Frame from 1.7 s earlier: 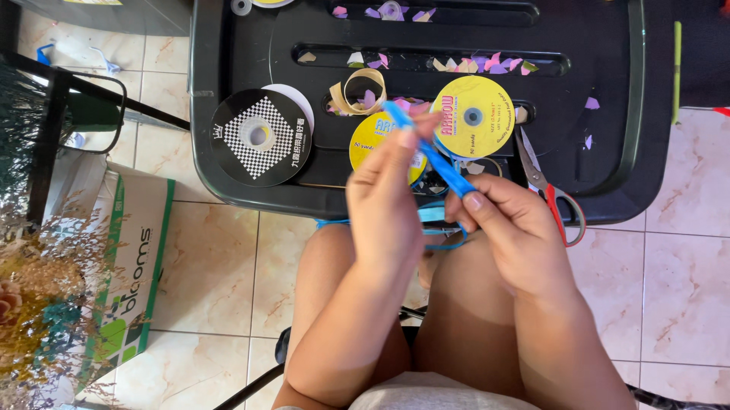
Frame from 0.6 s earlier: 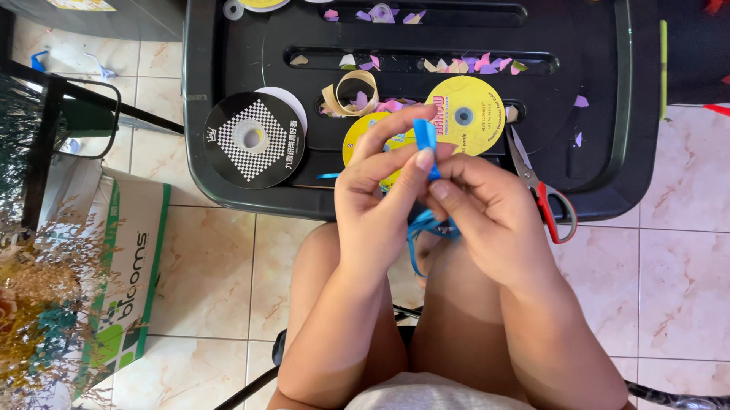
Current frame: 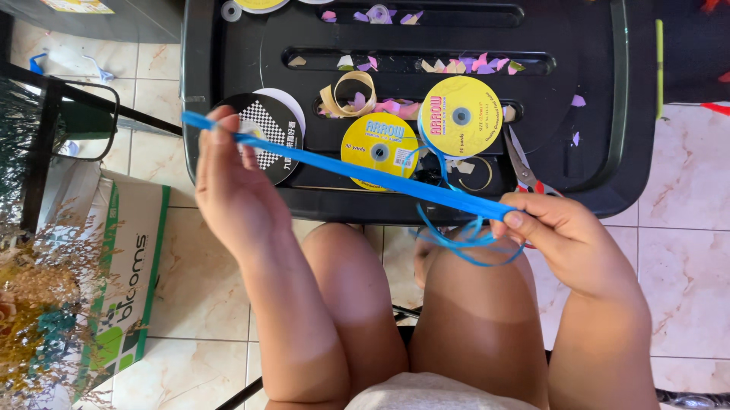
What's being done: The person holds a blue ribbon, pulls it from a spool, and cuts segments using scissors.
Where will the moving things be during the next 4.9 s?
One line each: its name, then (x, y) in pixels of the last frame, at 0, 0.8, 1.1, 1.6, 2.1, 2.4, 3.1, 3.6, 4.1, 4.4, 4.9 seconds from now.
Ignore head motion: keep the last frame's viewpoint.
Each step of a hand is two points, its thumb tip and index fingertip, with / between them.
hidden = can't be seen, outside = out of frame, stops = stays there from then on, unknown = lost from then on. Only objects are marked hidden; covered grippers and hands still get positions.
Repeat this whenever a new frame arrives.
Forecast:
red-handled scissors: (525, 174) (525, 174) (525, 174) (525, 174) (538, 180) (540, 187) (529, 225) (513, 224) (534, 185) (525, 178) (527, 169)
bunch of blue ribbon strips: (359, 174) (301, 197) (423, 203) (368, 196) (370, 183) (375, 179) (392, 184) (394, 184) (403, 180) (423, 176) (428, 180)
left hand: (219, 136)/(228, 123) (74, 199)/(82, 191) (380, 156)/(349, 109) (486, 179)/(478, 203) (449, 167)/(447, 189) (443, 172)/(444, 193) (439, 187)/(441, 199) (441, 186)/(442, 199) (412, 144)/(425, 168) (431, 147)/(431, 175) (448, 157)/(437, 182)
right hand: (507, 214)/(494, 236) (519, 183)/(517, 206) (503, 178)/(492, 196) (496, 181)/(487, 194) (533, 215)/(546, 184) (536, 236)/(572, 188) (544, 280)/(474, 235) (520, 269)/(474, 231) (518, 211)/(542, 186) (516, 208)/(540, 181) (501, 194)/(492, 176)

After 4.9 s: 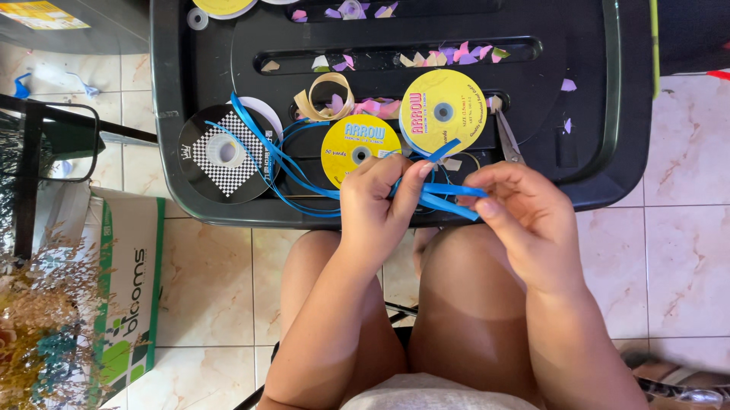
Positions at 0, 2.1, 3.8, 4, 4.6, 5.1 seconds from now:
bunch of blue ribbon strips: (399, 191) (680, 82) (573, 100) stops
long blue ribbon: hidden (411, 152) (435, 170) (489, 101) (417, 101) (400, 110)
left hand: (422, 163)/(414, 189) (385, 160)/(389, 169) (342, 367)/(366, 288) (358, 226)/(372, 190) (382, 119)/(390, 115) (390, 123)/(391, 115)
right hand: (481, 199)/(471, 179) outside (417, 182)/(422, 182) (461, 128)/(476, 107) (435, 142)/(437, 126) (407, 152)/(401, 135)

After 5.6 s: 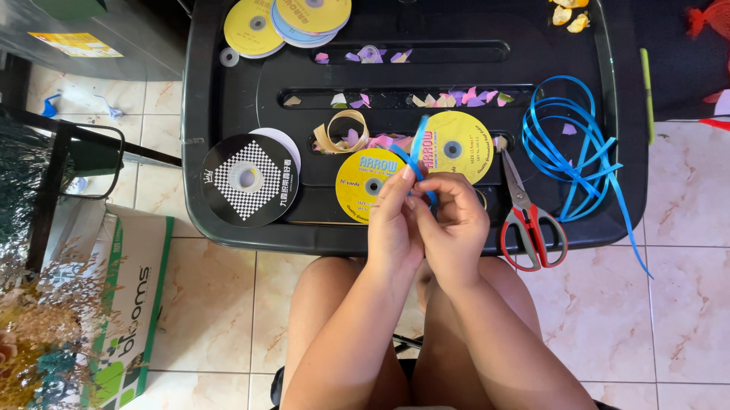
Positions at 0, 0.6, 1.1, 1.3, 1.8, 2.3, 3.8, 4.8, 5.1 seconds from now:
red-handled scissors: (524, 211) (524, 211) (524, 211) (524, 211) (524, 211) (524, 211) (524, 211) (531, 212) (484, 313)
long blue ribbon: (413, 163) (411, 165) (412, 167) (411, 168) (416, 176) (393, 188) (382, 225) (410, 268) (409, 270)
left hand: (407, 173)/(412, 163) (405, 162)/(406, 163) (407, 161)/(412, 154) (413, 162)/(412, 154) (420, 167)/(419, 160) (358, 167)/(362, 166) (169, 280)/(135, 277) (415, 281)/(414, 295) (408, 282)/(409, 300)
right hand: (410, 197)/(422, 184) (420, 198)/(420, 187) (418, 195)/(416, 190) (418, 195)/(415, 191) (430, 185)/(424, 171) (425, 207)/(409, 209) (451, 191)/(446, 195) (532, 245)/(547, 214) (517, 371)/(453, 309)

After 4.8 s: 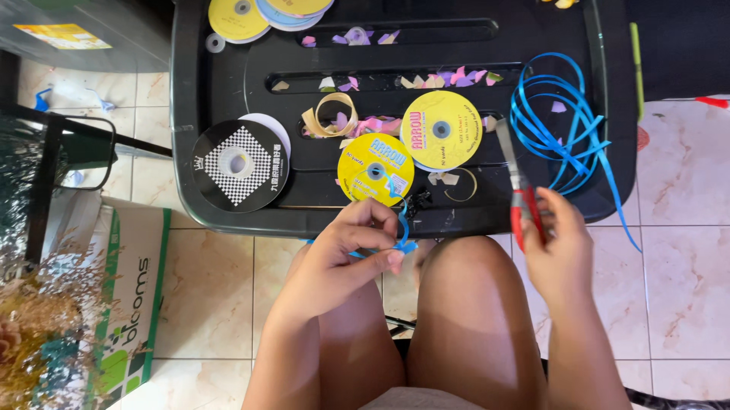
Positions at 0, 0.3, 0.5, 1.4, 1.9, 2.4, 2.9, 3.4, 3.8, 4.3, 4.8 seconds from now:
red-handled scissors: (520, 189) (469, 285) (459, 313) (483, 234) (514, 183) (508, 192) stops
long blue ribbon: (397, 244) (394, 245) (397, 255) (397, 256) (303, 338) (332, 310) (294, 241) (344, 271) (399, 254) (414, 223) (426, 219)
left hand: (402, 256)/(401, 271) (393, 257)/(395, 275) (392, 265)/(394, 285) (389, 275)/(381, 297) outside outside outside/(226, 406) (334, 299)/(356, 321) (388, 286)/(404, 310) (404, 220)/(424, 240) (424, 219)/(449, 221)
right hand: (523, 223)/(536, 191) (502, 341)/(442, 286) (534, 373)/(418, 315) (473, 267)/(479, 227) (499, 202)/(528, 191) (396, 204)/(387, 137) (370, 96)/(349, 22) (453, 253)/(436, 254) (393, 279)/(402, 273) (422, 279)/(416, 272) (413, 258)/(419, 253)

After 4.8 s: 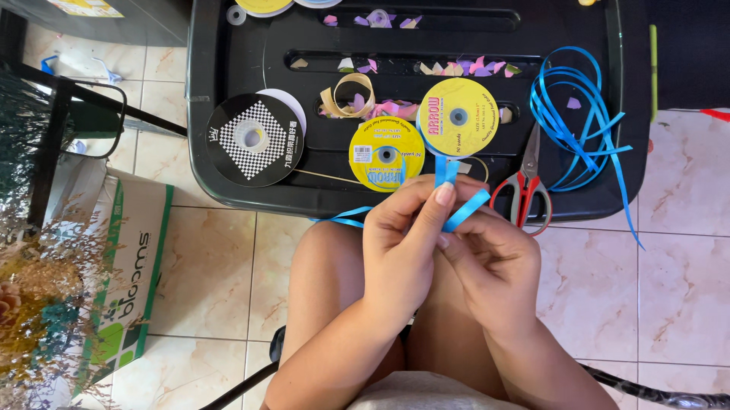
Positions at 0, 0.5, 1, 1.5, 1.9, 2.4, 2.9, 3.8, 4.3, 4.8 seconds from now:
red-handled scissors: (528, 177) (528, 177) (528, 177) (528, 177) (528, 177) (528, 177) (528, 177) (544, 216) (491, 279) (496, 247)
long blue ribbon: (452, 194) (437, 183) (437, 177) (338, 213) (283, 251) (304, 227) (451, 235) (407, 206) (414, 215) (436, 229)
left hand: (454, 189)/(478, 193) (456, 194)/(478, 187) (455, 185)/(486, 186) (201, 187)/(229, 163) outside/(12, 273) (85, 243)/(46, 235) (464, 243)/(448, 246) (384, 220)/(390, 245) (389, 235)/(396, 260) (410, 240)/(410, 265)
right hand: (432, 235)/(438, 230) (439, 228)/(438, 226) (453, 220)/(457, 186) (477, 241)/(465, 261) (508, 230)/(499, 250) (521, 208)/(511, 215) (470, 231)/(462, 239) (550, 270)/(526, 224) (567, 328)/(444, 293) (545, 297)/(453, 262)

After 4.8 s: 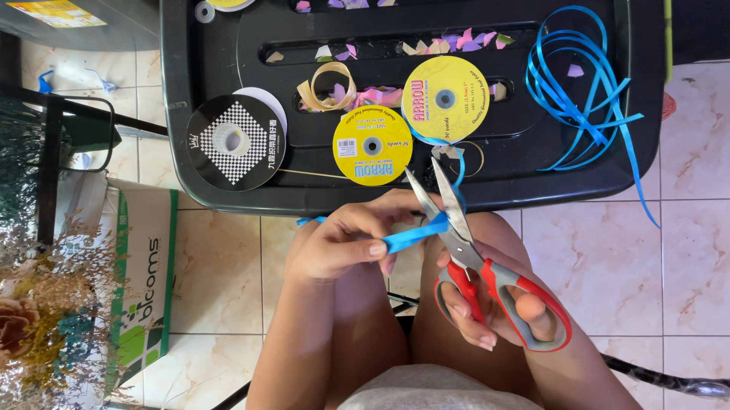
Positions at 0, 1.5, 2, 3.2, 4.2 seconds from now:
red-handled scissors: (470, 257) (530, 178) (524, 185) stops
long blue ribbon: (413, 235) (428, 222) (446, 227) (423, 182) (427, 190)
left hand: (384, 250)/(389, 273) (411, 234)/(413, 259) (423, 244)/(427, 268) (416, 196)/(439, 205) (432, 200)/(441, 212)
right hand: (531, 305)/(439, 266) (523, 201)/(539, 172) (471, 220)/(466, 202) (415, 244)/(419, 238) (428, 243)/(434, 235)

